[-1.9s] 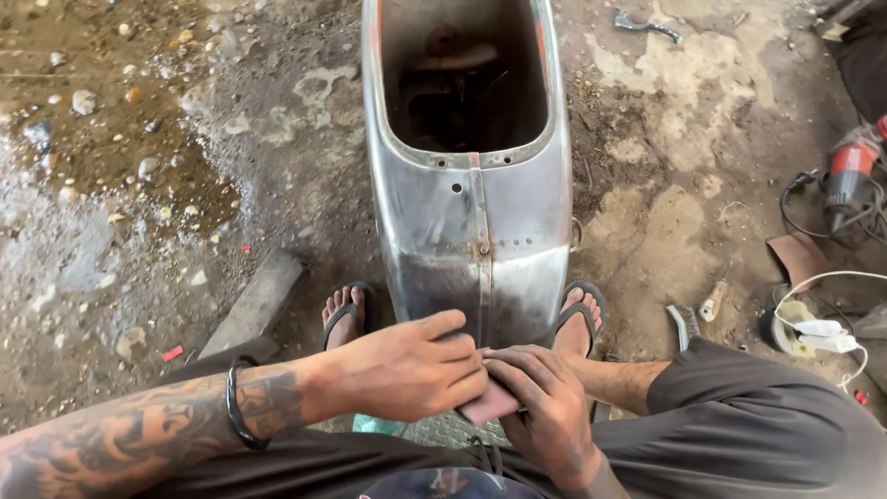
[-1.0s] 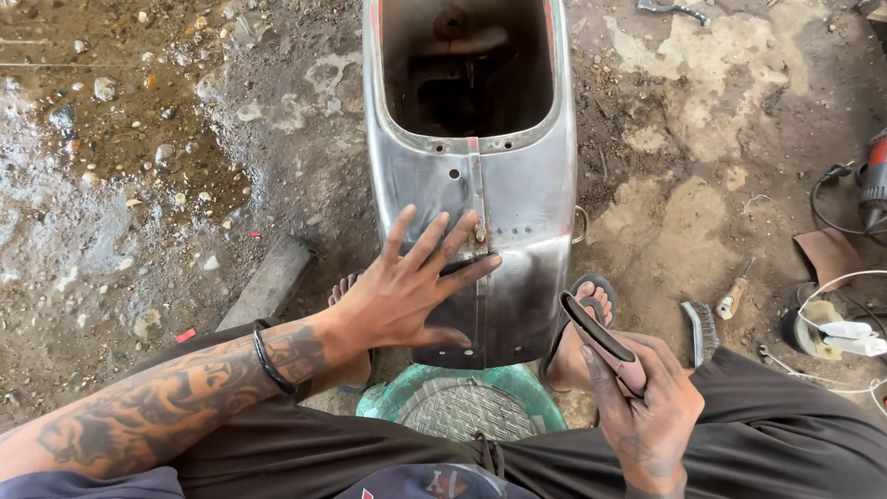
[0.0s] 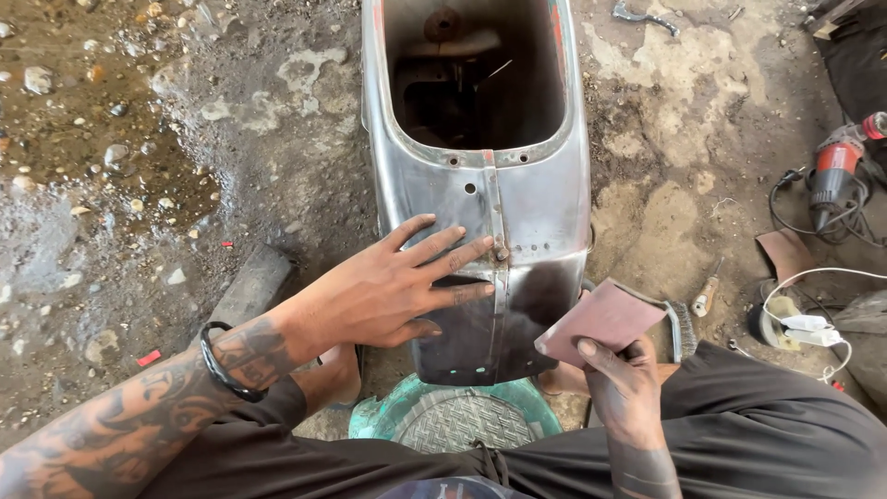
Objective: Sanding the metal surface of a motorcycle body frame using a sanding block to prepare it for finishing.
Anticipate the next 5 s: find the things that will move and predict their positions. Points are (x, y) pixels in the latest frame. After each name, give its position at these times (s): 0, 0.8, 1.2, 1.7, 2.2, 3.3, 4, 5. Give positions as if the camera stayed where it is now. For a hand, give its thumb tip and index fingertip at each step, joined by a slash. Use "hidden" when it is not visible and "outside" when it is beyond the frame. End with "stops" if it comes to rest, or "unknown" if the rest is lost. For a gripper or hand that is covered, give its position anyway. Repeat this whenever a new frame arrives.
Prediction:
reddish sandpaper sanding block: (600, 324) (606, 330) (598, 330) (596, 331) (595, 330) (601, 332) (521, 323) (498, 317)
left hand: (427, 331)/(485, 284) (428, 328)/(487, 282) (424, 329)/(489, 283) (423, 330)/(492, 282) (440, 337)/(503, 279) (440, 337)/(488, 266) (424, 283)/(457, 218) (416, 276)/(452, 212)
right hand: (588, 351)/(593, 315) (600, 357)/(602, 325) (589, 358)/(591, 343) (588, 355)/(585, 335) (585, 356)/(583, 334) (591, 360)/(598, 318) (515, 318)/(511, 305) (521, 283)/(507, 293)

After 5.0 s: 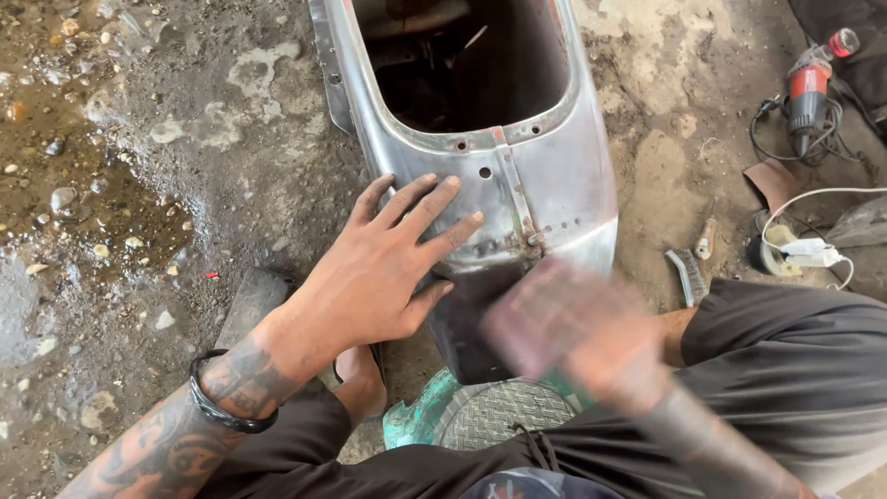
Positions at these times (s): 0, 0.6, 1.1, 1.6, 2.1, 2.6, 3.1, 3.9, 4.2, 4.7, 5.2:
reddish sandpaper sanding block: (538, 319) (535, 334) (548, 319) (568, 282) (555, 299) (568, 273) (559, 298) (641, 266) (653, 275) (791, 344) (816, 352)
left hand: (443, 290)/(474, 215) (445, 291)/(479, 216) (447, 292)/(481, 219) (447, 297)/(478, 225) (447, 293)/(480, 222) (447, 292)/(480, 222) (445, 293)/(477, 222) (541, 291)/(549, 243) (660, 319)/(651, 259) (739, 356)/(729, 343) (794, 380)/(760, 368)
right hand: (556, 278)/(544, 292) (536, 336)/(514, 318) (525, 316)/(527, 287) (549, 294)/(555, 255) (549, 315)/(535, 283) (563, 263)/(556, 251) (559, 290)/(554, 263) (634, 298)/(640, 267) (635, 313)/(649, 270) (730, 333)/(750, 317) (704, 323)/(783, 276)

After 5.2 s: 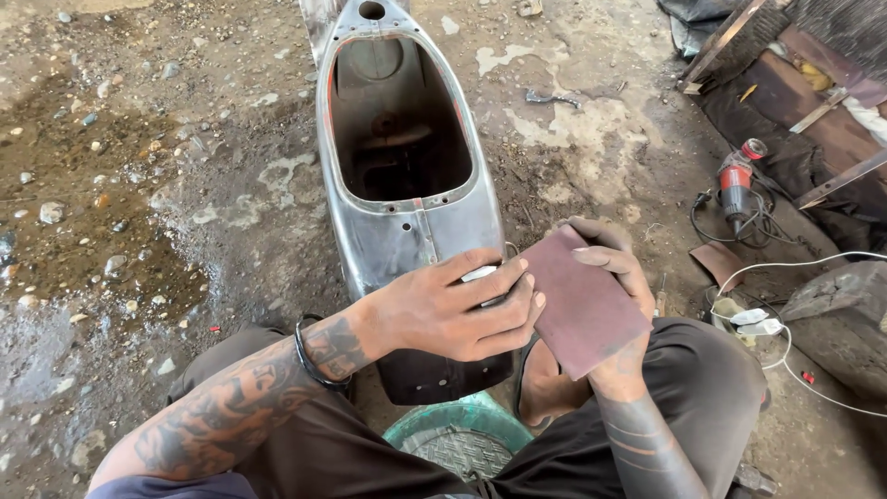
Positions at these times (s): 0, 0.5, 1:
reddish sandpaper sanding block: (579, 301) (539, 255) (537, 261)
left hand: (532, 302)/(524, 303) (496, 266)/(490, 261) (496, 270)/(492, 267)
right hand: (528, 298)/(575, 261) (541, 289)/(543, 272) (544, 287)/(546, 271)

